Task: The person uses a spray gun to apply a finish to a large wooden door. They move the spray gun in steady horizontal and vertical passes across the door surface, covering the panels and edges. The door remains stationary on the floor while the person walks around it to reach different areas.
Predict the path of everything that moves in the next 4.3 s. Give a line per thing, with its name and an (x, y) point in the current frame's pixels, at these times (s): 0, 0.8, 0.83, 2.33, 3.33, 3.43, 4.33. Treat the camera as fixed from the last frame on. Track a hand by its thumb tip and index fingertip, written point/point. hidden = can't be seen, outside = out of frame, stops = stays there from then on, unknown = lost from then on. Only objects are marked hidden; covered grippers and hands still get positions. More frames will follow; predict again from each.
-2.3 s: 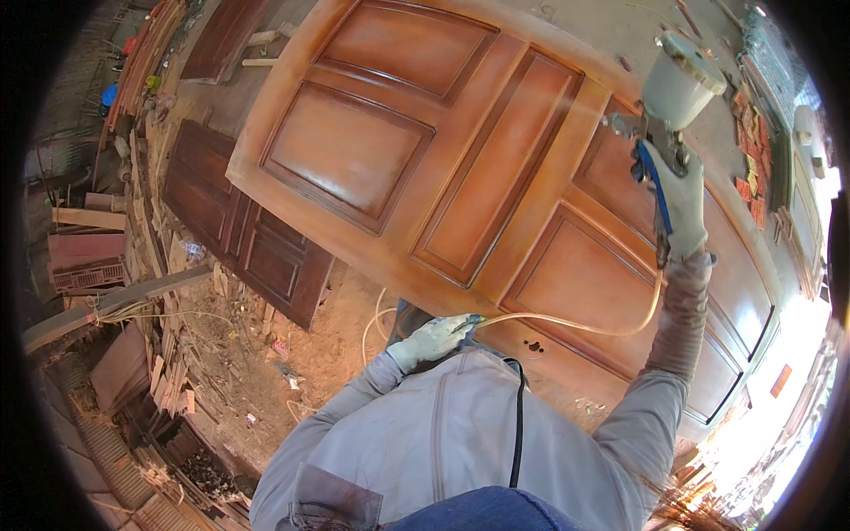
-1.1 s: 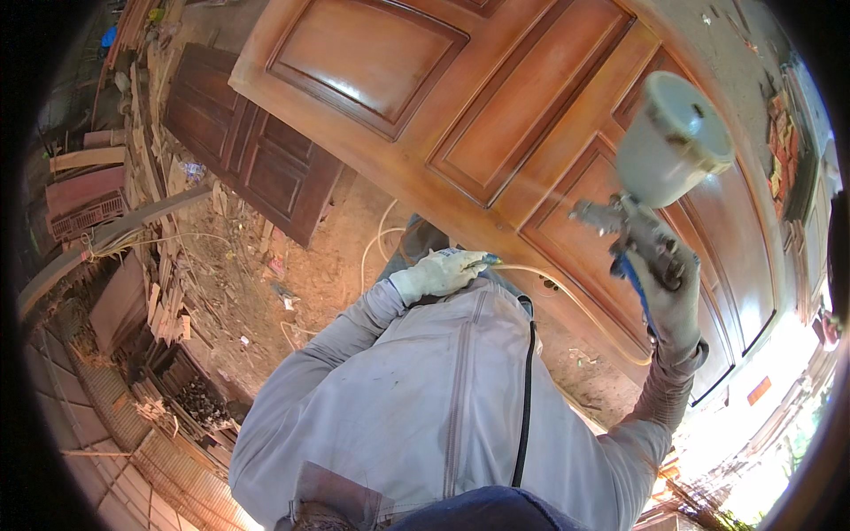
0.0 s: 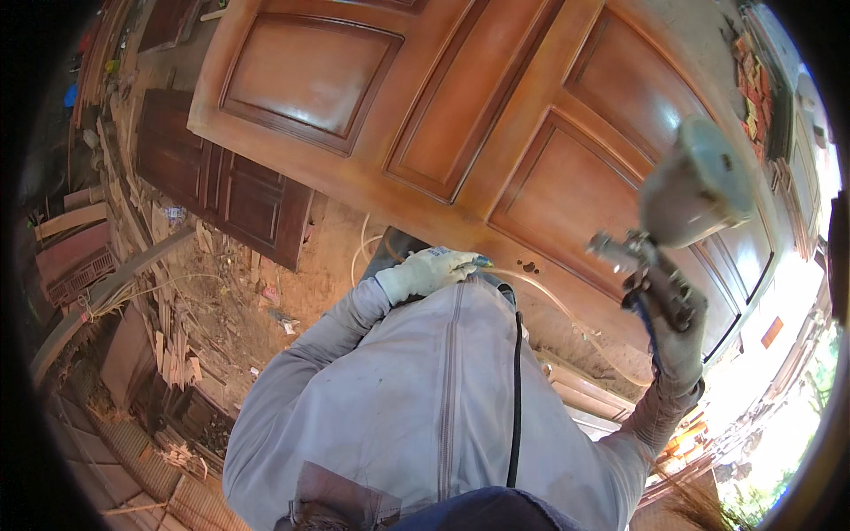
spray gun with white cup: (657, 242) (706, 67) (699, 59) (688, 49) (505, 365) (472, 354) (503, 364)
thin cream air hose: (551, 299) (585, 261) (581, 260) (566, 245) (435, 356) (427, 358) (448, 368)
left hand: (472, 271)/(478, 260) (476, 262)/(483, 248) (475, 260)/(480, 245) (449, 253)/(453, 238) (385, 307)/(395, 300) (380, 309)/(389, 302) (385, 318)/(398, 300)
right hand: (640, 291)/(644, 254) (682, 79)/(676, 68) (674, 67)/(669, 57) (668, 53)/(667, 43) (472, 370)/(491, 354) (444, 363)/(454, 351) (473, 371)/(486, 352)

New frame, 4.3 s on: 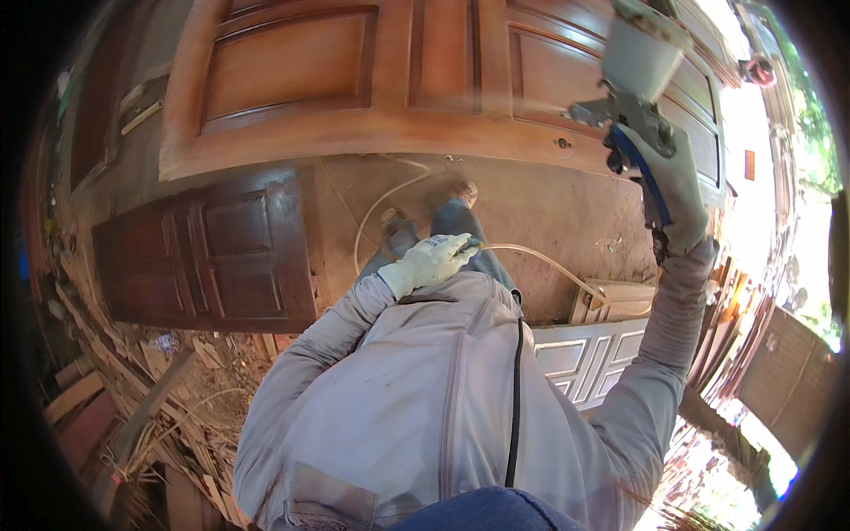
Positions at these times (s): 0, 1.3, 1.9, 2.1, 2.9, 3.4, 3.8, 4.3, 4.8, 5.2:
spray gun with white cup: (635, 104) (667, 55) outside (644, 9) outside outside (673, 23) (715, 71) (691, 40) (680, 27)
thin cream air hose: (558, 267) (606, 166) (614, 141) (618, 154) (615, 144) (618, 148) (628, 158) (666, 173) (661, 163) (661, 163)
left hand: (469, 259)/(470, 238) (569, 192)/(561, 183) (559, 191)/(554, 176) (559, 185)/(555, 177) (547, 181)/(544, 172) (541, 169)/(536, 166) (546, 169)/(540, 166) (609, 174)/(603, 177) (617, 174)/(607, 174) (615, 174)/(608, 175)
right hand: (623, 127)/(614, 125) (663, 72)/(654, 61) (637, 1)/outside (642, 19)/(633, 13) outside outside (661, 19)/(660, 19) (707, 68)/(704, 66) (685, 40)/(681, 37) (675, 27)/(669, 24)

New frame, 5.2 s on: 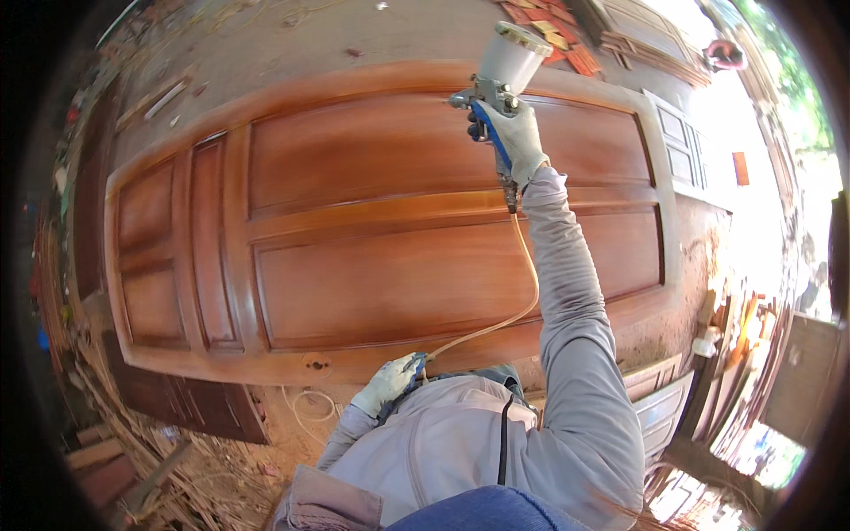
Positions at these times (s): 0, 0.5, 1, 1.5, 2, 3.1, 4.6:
spray gun with white cup: (497, 90) (659, 140) (668, 153) (698, 170) (700, 172) (706, 259) (320, 224)
thin cream air hose: (521, 316) (595, 319) (606, 320) (600, 311) (597, 312) (599, 372) (415, 368)
left hand: (420, 365)/(424, 359) (494, 358)/(493, 353) (501, 353)/(500, 348) (501, 348)/(503, 345) (506, 347)/(510, 346) (510, 363)/(500, 354) (357, 413)/(356, 398)
right hand: (478, 102)/(478, 98) (644, 138)/(643, 136) (658, 157)/(654, 151) (684, 162)/(682, 159) (690, 166)/(687, 165) (695, 262)/(692, 258) (317, 246)/(321, 236)

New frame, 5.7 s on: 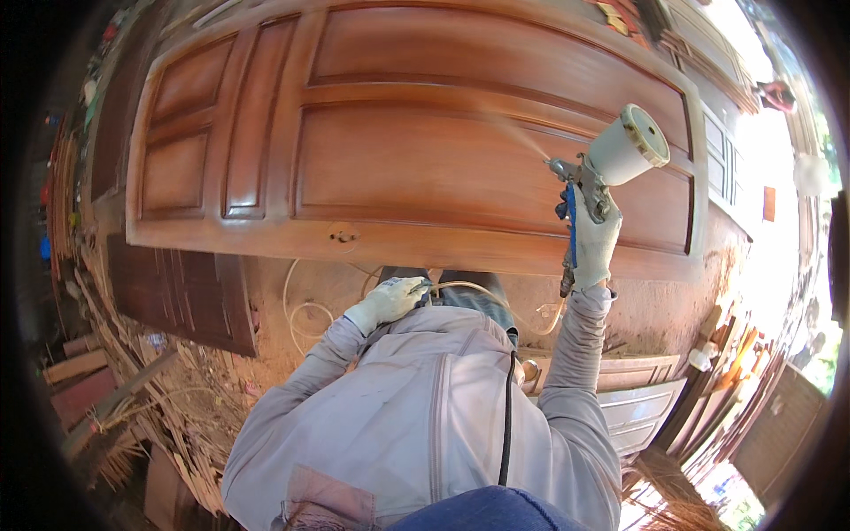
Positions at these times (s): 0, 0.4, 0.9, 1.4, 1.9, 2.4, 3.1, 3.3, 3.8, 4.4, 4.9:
spray gun with white cup: (595, 175) (688, 226) (729, 239) (726, 265) (709, 328) (647, 351) (437, 276) (415, 265) (554, 346) (392, 180) (398, 237)
thin cream air hose: (491, 295) (572, 322) (618, 314) (596, 319) (581, 358) (527, 374) (444, 338) (434, 331) (467, 374) (436, 304) (440, 310)
left hand: (425, 291)/(422, 281) (498, 286)/(492, 280) (545, 289)/(537, 283) (525, 284)/(521, 275) (525, 305)/(526, 293) (481, 327)/(479, 319) (374, 338)/(380, 327) (372, 335)/(377, 324) (414, 353)/(419, 343) (373, 330)/(379, 319) (381, 333)/(387, 321)
right hand: (576, 186)/(572, 182) (673, 225)/(671, 221) (718, 232)/(720, 231) (718, 258)/(715, 255) (701, 321)/(706, 315) (631, 355)/(633, 346) (425, 303)/(427, 288) (407, 294)/(408, 279) (528, 355)/(535, 336) (379, 218)/(380, 195) (401, 281)/(398, 242)

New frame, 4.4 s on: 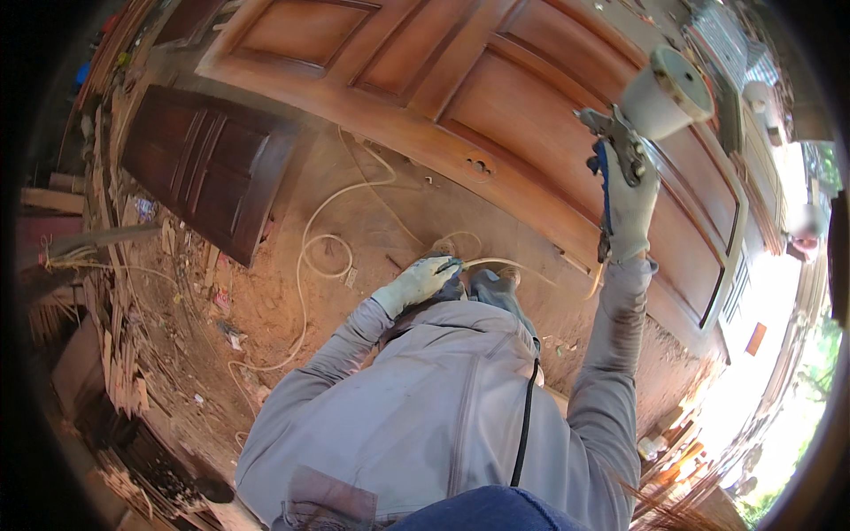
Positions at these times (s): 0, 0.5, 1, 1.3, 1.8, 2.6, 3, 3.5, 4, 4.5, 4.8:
spray gun with white cup: (628, 131) (612, 172) (666, 197) (677, 211) (648, 137) (651, 131) (638, 111) (724, 238) (730, 270) (738, 271) (747, 304)
thin cream air hose: (529, 269) (528, 277) (561, 272) (549, 278) (525, 268) (510, 272) (513, 255) (590, 312) (602, 321) (624, 334) (641, 354)
left hand: (455, 271)/(458, 265) (459, 278)/(463, 271) (503, 266)/(499, 261) (484, 269)/(476, 263) (450, 258)/(443, 249) (440, 233)/(436, 229) (449, 221)/(444, 218) (535, 256)/(527, 250) (560, 269)/(550, 263) (589, 280)/(577, 274) (609, 300)/(597, 292)
right hand: (603, 151)/(603, 137) (599, 206)/(600, 178) (651, 222)/(659, 192) (662, 227)/(667, 206) (633, 149)/(632, 135) (635, 132)/(636, 128) (623, 113)/(621, 112) (715, 238)/(714, 235) (720, 269)/(721, 264) (730, 270)/(728, 267) (742, 300)/(740, 298)

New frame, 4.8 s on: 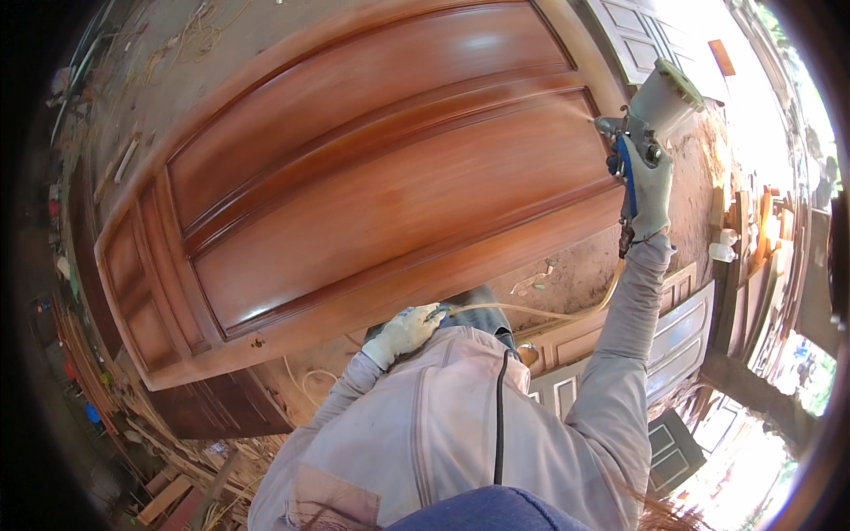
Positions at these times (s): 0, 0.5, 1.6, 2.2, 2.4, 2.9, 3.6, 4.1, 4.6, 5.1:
spray gun with white cup: (639, 131) (657, 153) (494, 247) (367, 333) (332, 370) (277, 423) (264, 397) (254, 369) (247, 362) (235, 383)
thin cream air hose: (542, 313) (557, 311) (306, 384) stops
left hand: (440, 317)/(435, 307) (460, 311)/(458, 301) (445, 269)/(475, 268) (357, 338)/(375, 329) (325, 371)/(340, 367) (276, 425)/(286, 417) (269, 398)/(278, 390) (257, 374)/(267, 365) (258, 369)/(258, 354) (235, 383)/(250, 382)
right hand: (623, 138)/(621, 134) (648, 162)/(644, 157) (507, 290)/(492, 258) (409, 359)/(389, 348) (366, 390)/(351, 384) (304, 436)/(289, 431) (275, 415)/(269, 411) (266, 392)/(261, 388) (261, 379)/(254, 377) (253, 401)/(244, 398)

